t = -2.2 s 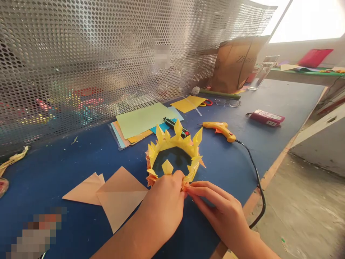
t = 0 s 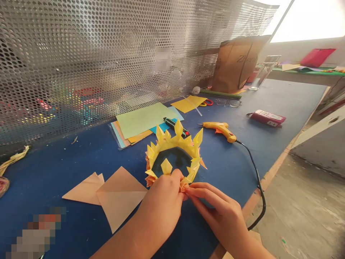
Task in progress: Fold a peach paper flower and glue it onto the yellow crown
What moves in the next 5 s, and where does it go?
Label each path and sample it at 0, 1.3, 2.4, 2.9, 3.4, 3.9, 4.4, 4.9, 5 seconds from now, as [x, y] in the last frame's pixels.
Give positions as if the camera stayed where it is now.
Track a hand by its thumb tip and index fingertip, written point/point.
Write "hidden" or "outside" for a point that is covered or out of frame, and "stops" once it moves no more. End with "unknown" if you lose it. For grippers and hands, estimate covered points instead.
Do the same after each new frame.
left hand: [177, 192]/[183, 191] [179, 191]/[183, 191] [179, 191]/[183, 194] [177, 192]/[183, 194] [179, 191]/[184, 194] [180, 191]/[184, 195] [178, 191]/[184, 195] [188, 202]/[186, 192] [186, 197]/[187, 190]
right hand: [192, 195]/[186, 195] [193, 192]/[186, 190] [193, 195]/[189, 194] [192, 195]/[188, 194] [193, 196]/[187, 192] [193, 196]/[186, 192] [194, 196]/[186, 193] [196, 199]/[187, 194] [197, 199]/[189, 195]

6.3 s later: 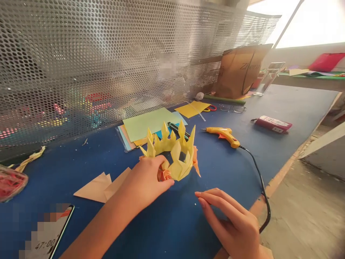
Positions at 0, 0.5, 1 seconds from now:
yellow paper crown: [170, 154] [160, 151] [151, 147]
peach paper flower: [165, 175] [151, 173] [141, 165]
left hand: [168, 181]/[165, 176] [151, 184]/[157, 170] [137, 172]/[140, 171]

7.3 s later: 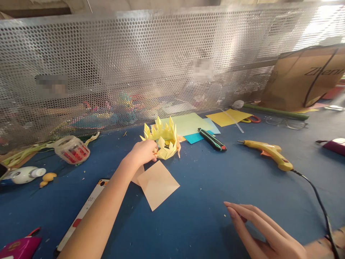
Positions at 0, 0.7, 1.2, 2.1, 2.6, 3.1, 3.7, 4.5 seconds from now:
peach paper sheet: [158, 184] [159, 184] [174, 217] [178, 221] [177, 219] [179, 222] stops
left hand: [158, 158]/[156, 152] [146, 176]/[148, 178] [149, 213]/[158, 208] outside/[171, 246] [156, 229]/[154, 229] [159, 232]/[166, 223] outside/[179, 227] outside/[181, 226]
right hand: [234, 214]/[228, 213] [237, 216]/[233, 217] [234, 224]/[229, 221] [193, 232]/[191, 243] [191, 219]/[188, 202] [193, 222]/[186, 221] [192, 221]/[185, 217] [190, 219]/[186, 216]

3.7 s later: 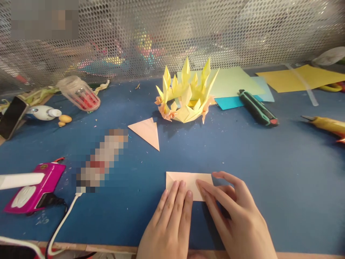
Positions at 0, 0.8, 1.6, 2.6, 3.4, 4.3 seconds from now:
left hand: [186, 223]/[190, 193] [183, 219]/[193, 193] [194, 251]/[182, 195] [185, 240]/[181, 197] [174, 241]/[168, 199] [169, 203]/[154, 169]
right hand: [208, 193]/[200, 186] [206, 191]/[201, 186] [210, 196]/[201, 184] [190, 233]/[187, 202] [204, 231]/[200, 202] [212, 200]/[216, 172]

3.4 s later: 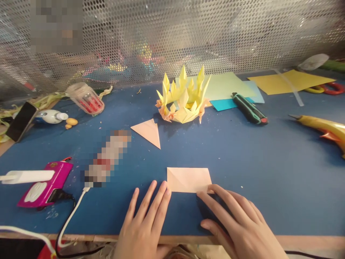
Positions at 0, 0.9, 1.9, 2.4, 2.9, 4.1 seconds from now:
peach paper sheet: [189, 180] [190, 180] [197, 198] [196, 191] [195, 186] [197, 188]
left hand: [176, 231]/[170, 192] [171, 194]/[157, 163] [176, 204]/[184, 208] [172, 194]/[178, 197] [199, 231]/[196, 200] [208, 239]/[194, 196]
right hand: [203, 220]/[199, 194] [210, 190]/[211, 164] [216, 212]/[203, 204] [211, 196]/[205, 196] [214, 194]/[207, 194] [212, 194]/[207, 193]

